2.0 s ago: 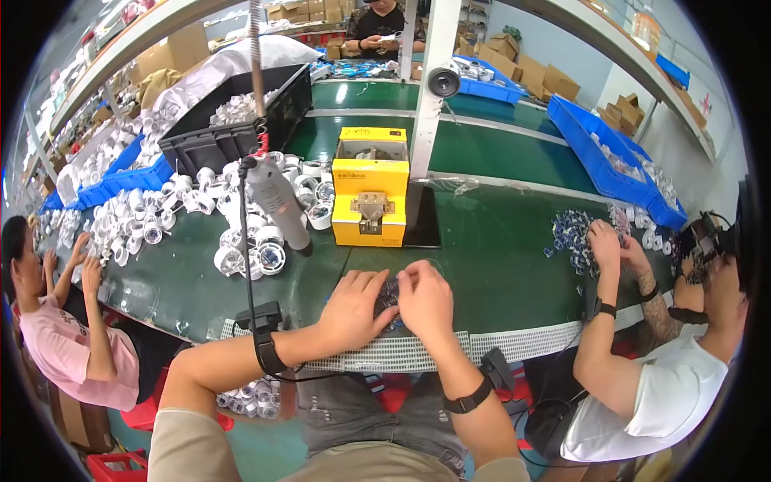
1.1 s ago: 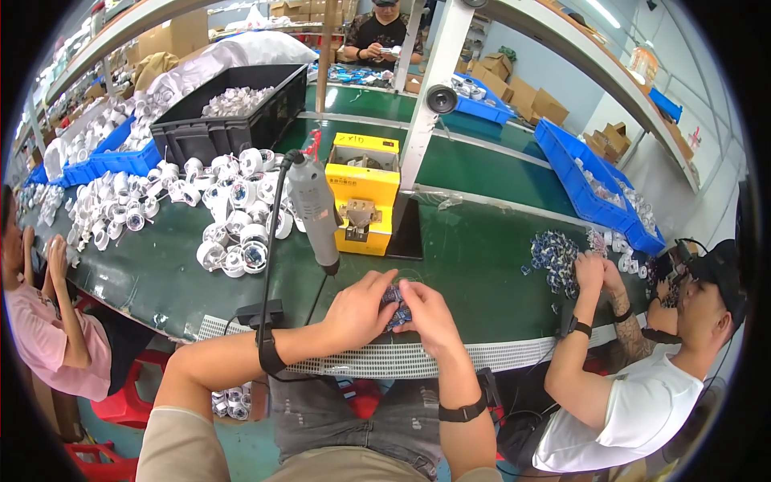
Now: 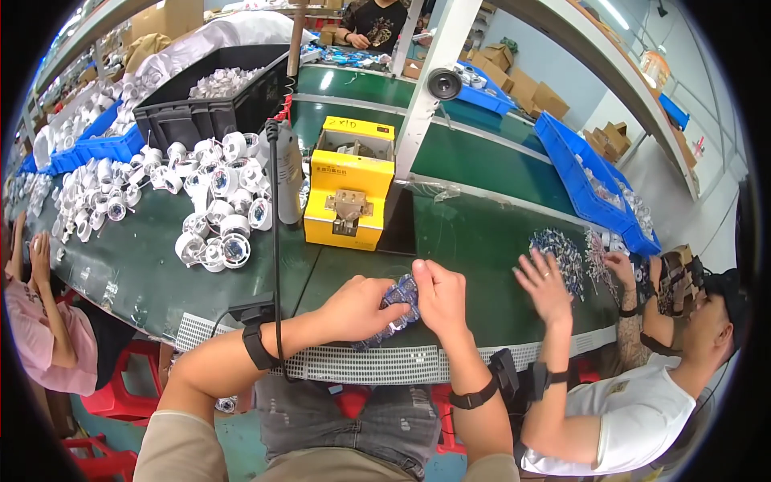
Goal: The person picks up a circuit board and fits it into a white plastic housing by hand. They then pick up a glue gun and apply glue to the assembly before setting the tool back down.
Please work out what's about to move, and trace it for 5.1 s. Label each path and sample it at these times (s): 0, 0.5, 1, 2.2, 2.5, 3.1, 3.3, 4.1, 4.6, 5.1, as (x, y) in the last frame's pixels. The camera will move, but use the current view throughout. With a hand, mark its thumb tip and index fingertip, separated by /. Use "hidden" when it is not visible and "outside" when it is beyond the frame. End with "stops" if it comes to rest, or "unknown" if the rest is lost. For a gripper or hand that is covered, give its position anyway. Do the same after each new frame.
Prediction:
blue circuit board panel: (395, 308) (398, 315) (390, 304) (380, 296) (382, 301) (383, 297) (377, 295) (386, 275) (385, 272) (393, 280)
left hand: (408, 309)/(393, 309) (411, 312)/(399, 309) (402, 298)/(390, 294) (391, 296)/(385, 299) (395, 297)/(387, 300) (398, 291)/(395, 295) (393, 290)/(387, 275) (380, 250)/(378, 265) (398, 273)/(381, 277) (398, 277)/(385, 279)
right hand: (415, 260)/(426, 282) (429, 255)/(441, 282) (409, 257)/(399, 278) (378, 261)/(385, 258) (383, 263)/(392, 259) (503, 227)/(521, 220) (385, 260)/(387, 257) (406, 244)/(404, 260) (410, 243)/(410, 260) (420, 234)/(409, 255)

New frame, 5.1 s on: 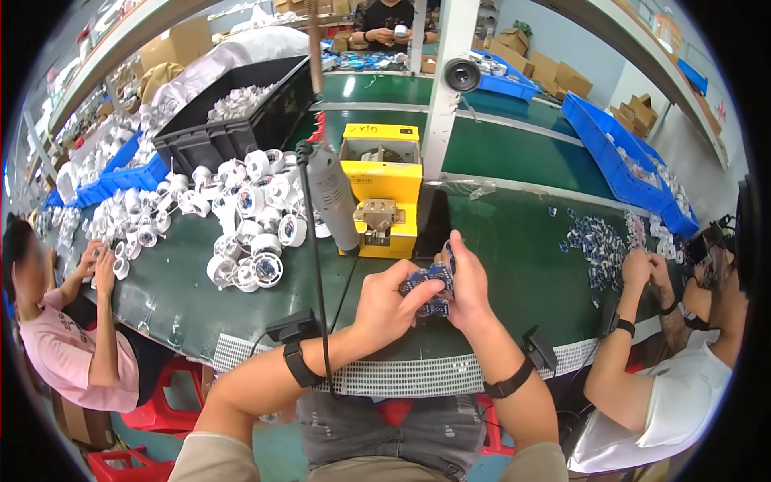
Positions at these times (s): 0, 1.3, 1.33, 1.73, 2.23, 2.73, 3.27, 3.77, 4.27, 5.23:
blue circuit board panel: (430, 287) (416, 295) (415, 295) (416, 285) (418, 284) (413, 282) (390, 261) (397, 261) (409, 274) (420, 255)
left hand: (435, 284)/(421, 286) (412, 258)/(406, 266) (411, 258)/(406, 265) (405, 249)/(399, 261) (410, 253)/(402, 257) (407, 251)/(396, 250) (386, 238)/(380, 243) (388, 238)/(383, 238) (399, 248)/(395, 252) (415, 269)/(418, 243)
right hand: (455, 235)/(446, 259) (418, 256)/(427, 261) (417, 256)/(427, 261) (426, 243)/(420, 259) (435, 243)/(428, 257) (429, 246)/(438, 262) (401, 266)/(406, 276) (400, 268)/(396, 269) (406, 266)/(415, 262) (513, 227)/(508, 239)

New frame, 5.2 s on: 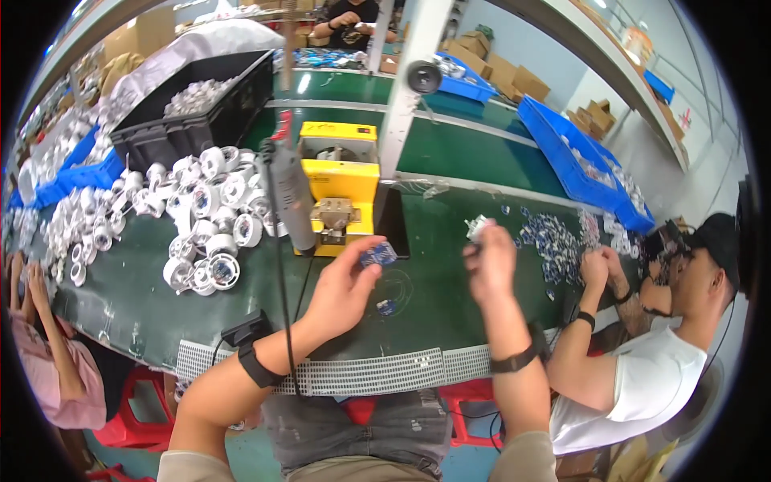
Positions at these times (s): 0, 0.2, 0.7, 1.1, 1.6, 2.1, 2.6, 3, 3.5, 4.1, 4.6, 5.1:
blue circuit board panel: (378, 255) (391, 264) (378, 262) (373, 261) (375, 265) (394, 283) (377, 270) hidden hidden hidden hidden hidden
small blue circuit board piece: (387, 307) (387, 307) (387, 307) (387, 307) (387, 307) (387, 307) (427, 289) (457, 275) hidden hidden hidden hidden
white round plastic housing: (478, 229) (478, 229) (478, 229) (478, 229) (478, 229) (478, 229) (478, 229) (478, 229) (481, 231) (384, 275) (353, 275) (351, 282)
left hand: (374, 270)/(377, 244) (387, 275)/(388, 254) (379, 271)/(374, 261) (374, 269)/(372, 257) (375, 265)/(375, 258) (388, 283)/(395, 271) (380, 277)/(380, 261) (404, 301)/(408, 271) (402, 290)/(400, 272) (386, 290)/(389, 246) (347, 268)/(363, 255) (340, 255)/(363, 266)
right hand: (470, 227)/(465, 239) (513, 212)/(525, 209) (389, 261)/(387, 252) (396, 259)/(396, 247) (389, 258)/(390, 256) (405, 251)/(391, 258) (384, 293)/(395, 296) (469, 242)/(462, 253) (464, 235)/(484, 214) (416, 258)/(389, 251) (392, 270)/(385, 273) (369, 284)/(374, 284)

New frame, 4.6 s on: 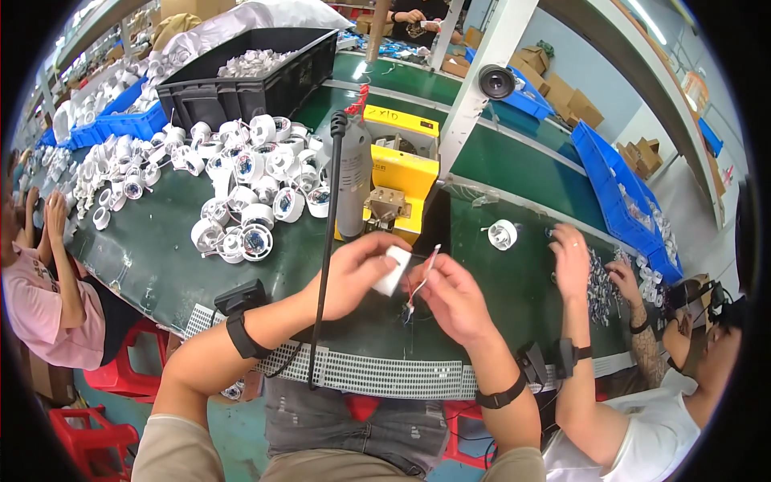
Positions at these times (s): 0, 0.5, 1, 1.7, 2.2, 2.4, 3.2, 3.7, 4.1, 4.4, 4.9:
white round plastic housing: (392, 270) (387, 277) (394, 268) (399, 275) (406, 280) (404, 281) (357, 278) (359, 276) stops
grey corded electric tool (glue gun or screwdriver): (352, 176) (352, 176) (352, 176) (352, 176) (352, 176) (352, 176) (433, 133) (431, 139) (405, 189) (386, 198) (384, 208)
left hand: (387, 261)/(405, 251) (381, 246)/(401, 262) (388, 256)/(407, 243) (391, 266)/(414, 249) (399, 274)/(419, 236) (408, 281)/(418, 244) (358, 279)/(368, 268) (360, 276)/(369, 266) (358, 266)/(370, 259) (359, 271)/(369, 263) (356, 264)/(366, 258)
right hand: (431, 272)/(423, 273) (405, 282)/(409, 283) (421, 272)/(425, 258) (417, 280)/(415, 268) (420, 279)/(430, 268) (413, 280)/(418, 269) (426, 146)/(460, 119) (423, 152)/(446, 130) (410, 206)/(429, 172) (387, 215)/(411, 181) (366, 233)/(387, 197)

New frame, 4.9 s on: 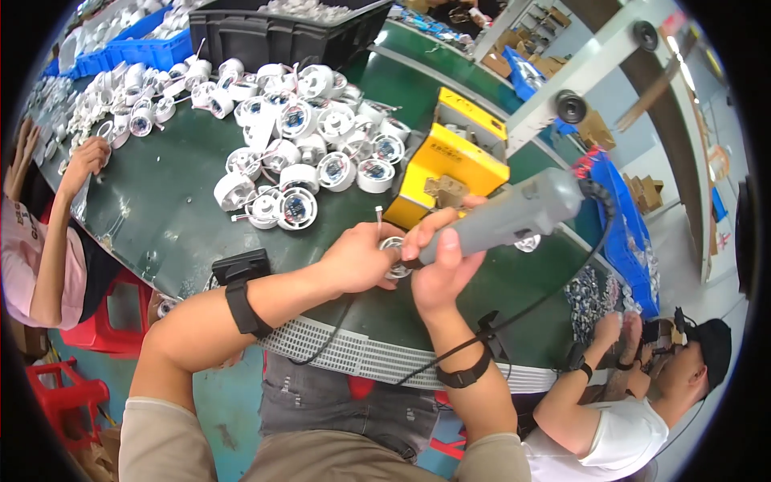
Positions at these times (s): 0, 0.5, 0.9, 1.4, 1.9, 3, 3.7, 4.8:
white round plastic housing: (528, 241) (523, 236) (423, 273) (407, 289) (412, 294) (396, 288) (408, 273) (394, 268)
grey corded electric tool (glue gun or screwdriver): (500, 218) (440, 164) (440, 164) (440, 164) (440, 164) (440, 164) (440, 164) (468, 167)
left hand: (396, 249)/(402, 242) (318, 150)/(286, 91) (415, 274)/(428, 263) (404, 313)/(429, 270) (410, 299)/(431, 273) (410, 261)/(421, 262) (410, 253)/(424, 246) (403, 263)/(411, 249)
right hand: (446, 229)/(461, 193) (519, 233)/(537, 227) (421, 297)/(450, 282) (433, 282)/(427, 268) (438, 306)/(438, 301) (417, 293)/(420, 289) (438, 286)/(432, 272) (411, 205)/(450, 171)

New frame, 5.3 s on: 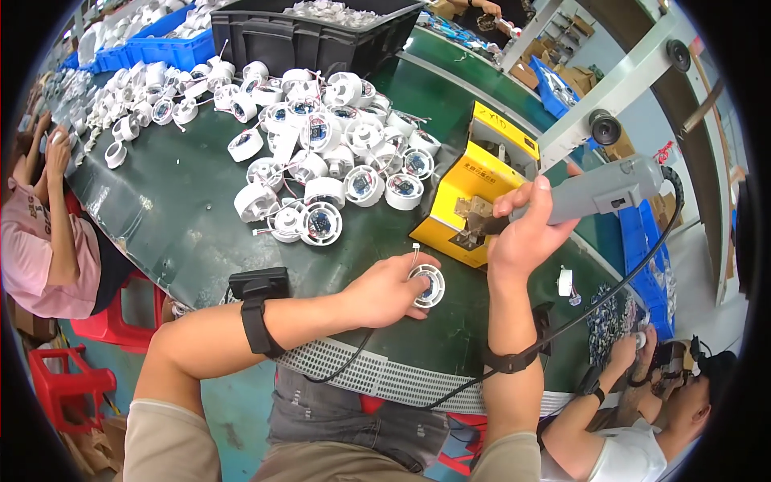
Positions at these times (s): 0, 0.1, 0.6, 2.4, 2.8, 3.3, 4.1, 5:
white round plastic housing: (565, 282) (565, 282) (565, 282) (563, 283) (491, 308) (459, 333) (446, 324) (453, 319)
grey corded electric tool (glue gun or screwdriver): (588, 195) (585, 193) (582, 189) (501, 204) stops
left hand: (430, 278)/(438, 269) (430, 278)/(438, 270) (428, 271)/(436, 263) (401, 270)/(394, 261) (452, 312)/(468, 286) (448, 330)/(468, 306) (449, 304)/(461, 300) (450, 307)/(472, 288)
right hand: (541, 177)/(565, 161) (540, 177)/(562, 162) (529, 179)/(551, 161) (548, 283)/(562, 280) (478, 322)/(494, 317) (479, 313)/(464, 308) (443, 330)/(454, 322) (449, 321)/(459, 306)

